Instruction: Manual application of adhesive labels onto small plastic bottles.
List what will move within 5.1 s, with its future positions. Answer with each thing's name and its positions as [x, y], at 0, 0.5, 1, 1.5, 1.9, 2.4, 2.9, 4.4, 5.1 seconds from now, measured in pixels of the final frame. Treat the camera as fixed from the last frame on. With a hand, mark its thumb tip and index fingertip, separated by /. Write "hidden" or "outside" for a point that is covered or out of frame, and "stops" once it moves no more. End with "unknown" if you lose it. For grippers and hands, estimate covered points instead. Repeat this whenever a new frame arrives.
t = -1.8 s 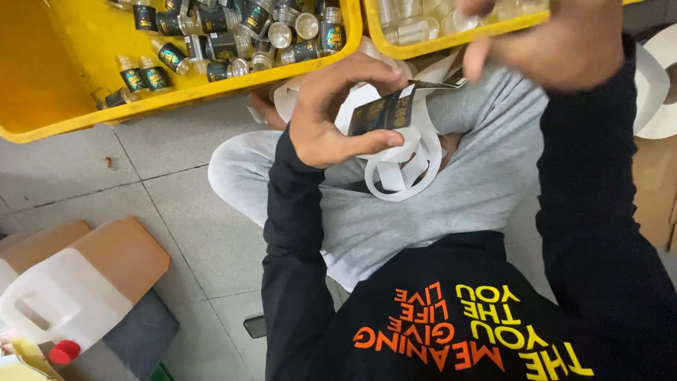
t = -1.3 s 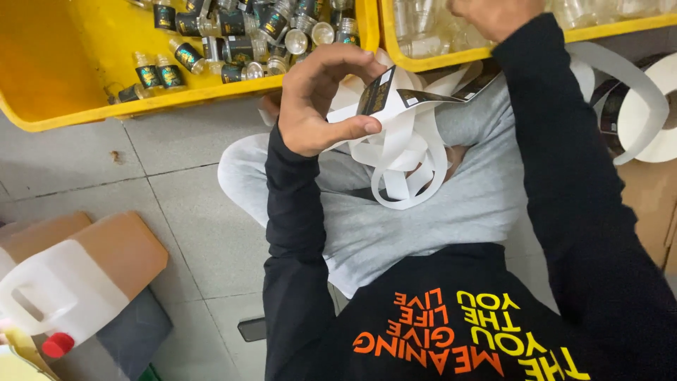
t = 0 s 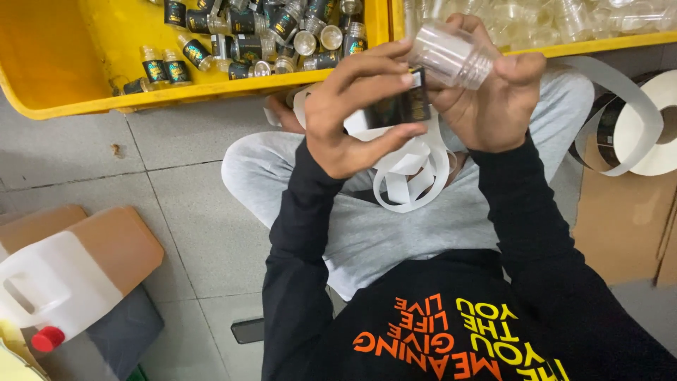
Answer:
black printed adhesive label: [398, 104] [407, 117] [408, 116] [409, 115] [409, 117] [407, 117] [403, 137] [410, 92] [412, 104]
small clear plastic bottle: [451, 57] [467, 90] [459, 105] [456, 110] [455, 111] [448, 117] [434, 130] [415, 92] [409, 104]
left hand: [425, 132]/[409, 84] [425, 150]/[410, 114] [428, 141]/[425, 119] [427, 140]/[425, 121] [428, 143]/[425, 121] [437, 164]/[420, 124] [421, 137]/[407, 103] [429, 125]/[403, 60] [416, 141]/[389, 97]
right hand: [504, 69]/[453, 21] [469, 141]/[484, 34] [461, 162]/[472, 65] [459, 170]/[466, 73] [458, 168]/[465, 76] [454, 173]/[453, 82] [463, 169]/[423, 86] [446, 104]/[454, 70] [433, 69]/[425, 95]

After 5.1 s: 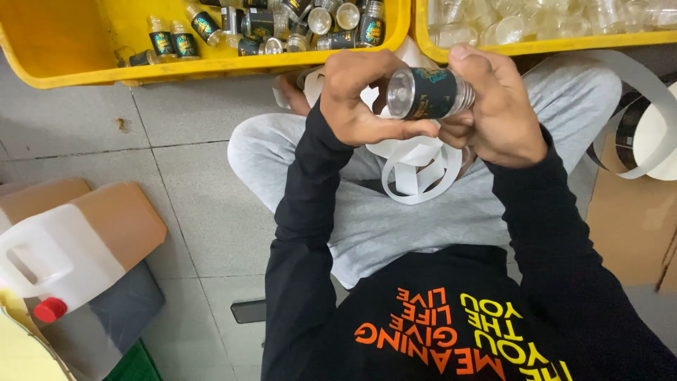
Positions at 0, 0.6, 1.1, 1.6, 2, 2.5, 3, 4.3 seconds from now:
long white label backing strip: [419, 159] [419, 159] [450, 127] [461, 166] [524, 242] [485, 204] [455, 193] [445, 161]
black printed adhesive label: hidden hidden [433, 79] [453, 90] [479, 129] [449, 167] [455, 171] [456, 160]
black printed adhesive label: hidden hidden hidden hidden [514, 63] [472, 97] stops
left hand: [433, 133]/[408, 85] outside/[299, 25] [429, 89]/[416, 56] [439, 115]/[444, 62] [455, 148]/[474, 117] [439, 181]/[450, 157] [443, 187]/[459, 165] [445, 178]/[449, 157]
right hand: [457, 56]/[445, 84] [485, 69]/[492, 63] [454, 85]/[461, 82] [458, 118]/[476, 90] [464, 158]/[468, 141] [446, 180]/[440, 176] [448, 186]/[446, 176] [455, 188]/[458, 169]

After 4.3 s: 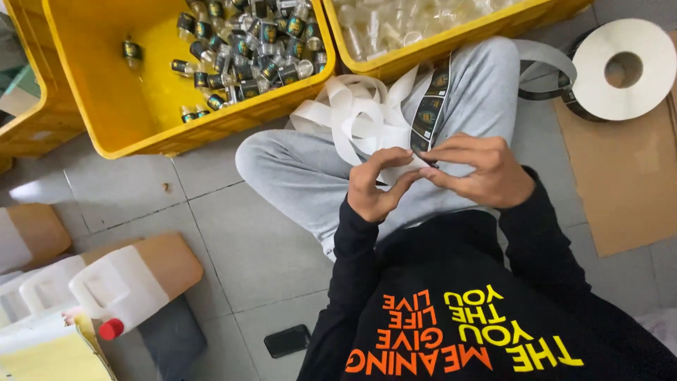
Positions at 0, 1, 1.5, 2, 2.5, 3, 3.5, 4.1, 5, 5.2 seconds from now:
long white label backing strip: [394, 143] [390, 131] [395, 142] [366, 123] stops
black printed adhesive label: [420, 153] [414, 144] [539, 31] [449, 108] [408, 130] [309, 110] [256, 42] [281, 7] [310, 8] [314, 12]
black printed adhesive label: [426, 114] [413, 106] [461, 84] [418, 127] stops
left hand: [420, 173]/[411, 151] [414, 168]/[410, 139] [393, 180]/[380, 142] [384, 190]/[364, 148] [421, 150]/[394, 109] [340, 117]/[329, 88] [250, 53]/[240, 18] [277, 24]/outside [327, 35]/outside [336, 33]/outside
right hand: [427, 175]/[423, 159] [436, 161]/[425, 146] [567, 48]/[561, 36] [480, 103]/[456, 97] [425, 111]/[415, 109] [456, 48]/[451, 25] unknown

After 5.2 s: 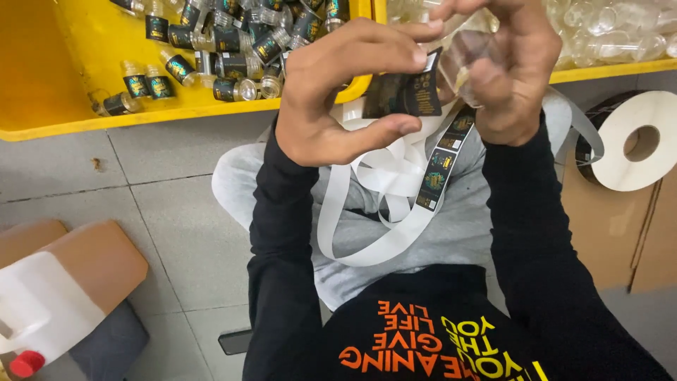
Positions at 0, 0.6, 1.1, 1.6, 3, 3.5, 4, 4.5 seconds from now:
black printed adhesive label: [405, 91] [430, 77] [432, 81] [428, 83] [432, 105] [439, 93] [442, 86] [426, 69]
small clear plastic bottle: [469, 61] [490, 62] [485, 67] [481, 69] [455, 89] [464, 84] [459, 82] [430, 59]
left hand: [422, 123]/[419, 65] [448, 101]/[451, 73] [449, 102]/[453, 74] [445, 102]/[448, 75] [452, 110]/[430, 85] [456, 107]/[429, 63] [453, 101]/[422, 70] [434, 93]/[402, 64]
right hand: [478, 65]/[467, 1] [553, 85]/outside [523, 83]/outside [503, 89]/outside [447, 113]/[450, 54] [494, 102]/[481, 21] [496, 71]/[454, 18] [448, 94]/[445, 16]

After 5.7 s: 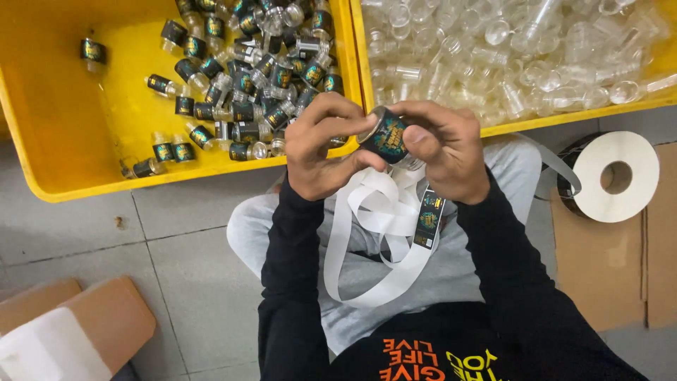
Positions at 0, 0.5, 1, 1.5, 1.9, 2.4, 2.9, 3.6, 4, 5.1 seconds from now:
long white label backing strip: [383, 220] [383, 220] [383, 220] [383, 220] [383, 220] [414, 229] [445, 235] [428, 223] [435, 235] [431, 242]
black printed adhesive label: [388, 138] [388, 133] [378, 142] [285, 62] [281, 71] hidden hidden hidden hidden hidden
small clear plastic bottle: [389, 139] [392, 135] [383, 144] [292, 63] [287, 75] hidden hidden hidden hidden hidden
black printed adhesive label: [428, 219] [428, 219] [428, 219] [428, 219] [428, 219] [432, 202] [490, 185] [478, 155] [461, 177] [447, 220]
left hand: [388, 167]/[377, 120] [391, 163]/[377, 119] [379, 166]/[360, 130] [301, 88]/[269, 62] [281, 73]/[259, 58] [426, 182]/[429, 161] [447, 222]/[446, 212] [428, 212]/[441, 198] [423, 216]/[446, 208] [421, 238]/[458, 233]
right hand: [408, 125]/[387, 110] [411, 110]/[380, 114] [399, 112]/[380, 138] [440, 141]/[431, 121] [444, 181]/[443, 159] [452, 176]/[470, 160] [578, 167]/[617, 174] [476, 204]/[513, 177] [450, 223]/[459, 206] [457, 242]/[450, 228]

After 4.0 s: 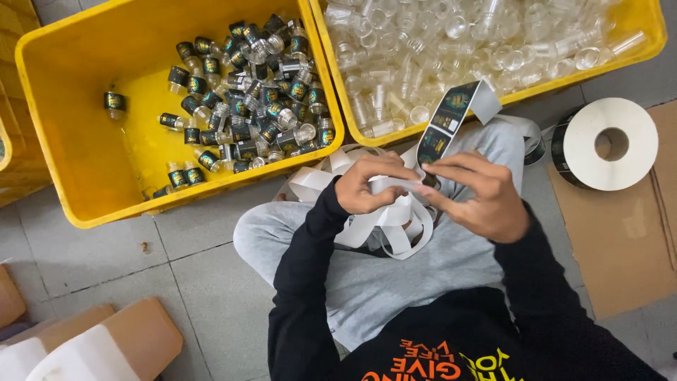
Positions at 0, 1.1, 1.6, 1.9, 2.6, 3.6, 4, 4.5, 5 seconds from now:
long white label backing strip: [402, 196] [402, 204] [406, 201] [375, 200] stops
black printed adhesive label: [432, 151] [430, 196] [463, 187] [578, 61] [405, 123] [302, 125] [304, 125] [351, 148] [342, 155]
small clear plastic bottle: hidden hidden hidden hidden hidden [416, 50] [412, 46] [379, 109] [388, 132]
left hand: [401, 189]/[418, 178] [404, 211]/[433, 199] [384, 214]/[427, 192] [366, 210]/[405, 173] [379, 179]/[363, 131] [311, 147]/[297, 110] [315, 147]/[298, 110] [378, 166]/[356, 136] [371, 176]/[350, 146]
right hand: [421, 189]/[425, 171] [437, 209]/[427, 197] [475, 192]/[458, 177] [656, 52]/[644, 34] [426, 126]/[407, 123] [416, 66]/[422, 40] [416, 59]/[416, 30] [379, 145]/[385, 75] [399, 150]/[379, 87]

